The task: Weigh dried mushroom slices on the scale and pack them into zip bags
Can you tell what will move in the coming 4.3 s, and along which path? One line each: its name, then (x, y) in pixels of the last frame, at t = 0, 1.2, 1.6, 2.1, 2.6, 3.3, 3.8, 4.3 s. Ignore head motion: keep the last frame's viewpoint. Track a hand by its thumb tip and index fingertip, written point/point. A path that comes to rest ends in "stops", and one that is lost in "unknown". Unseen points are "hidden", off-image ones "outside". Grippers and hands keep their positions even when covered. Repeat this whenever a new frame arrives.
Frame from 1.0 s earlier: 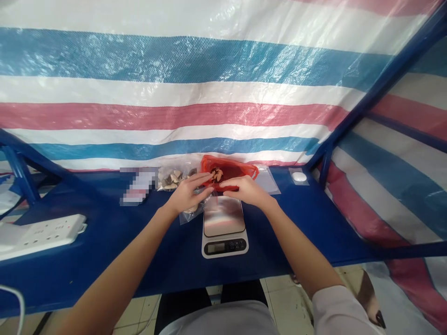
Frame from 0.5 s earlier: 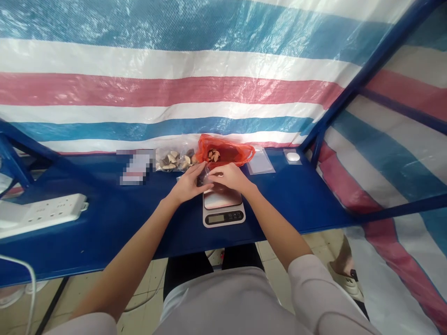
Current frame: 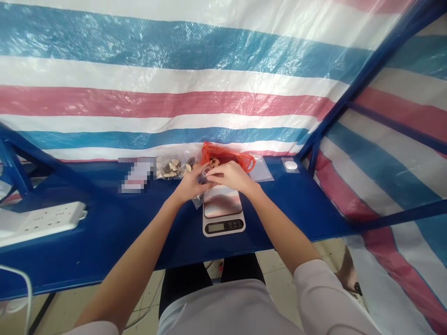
small clear zip bag: (201, 185) (193, 174) (194, 175) (194, 176) (204, 173) (203, 178) stops
pale dried mushroom slice: hidden hidden hidden (216, 162) (219, 161) (206, 174) hidden hidden
left hand: (217, 184)/(212, 163) (200, 173)/(195, 161) (201, 173)/(196, 163) (202, 173)/(196, 163) (213, 174)/(207, 159) (216, 179)/(208, 162) (213, 179)/(207, 165) (208, 176)/(201, 163)
right hand: (209, 178)/(206, 179) (211, 172)/(206, 173) (214, 169)/(211, 173) (220, 164)/(215, 166) (225, 158)/(220, 159) (213, 168)/(210, 174) (207, 171)/(206, 179) (217, 166)/(210, 167)

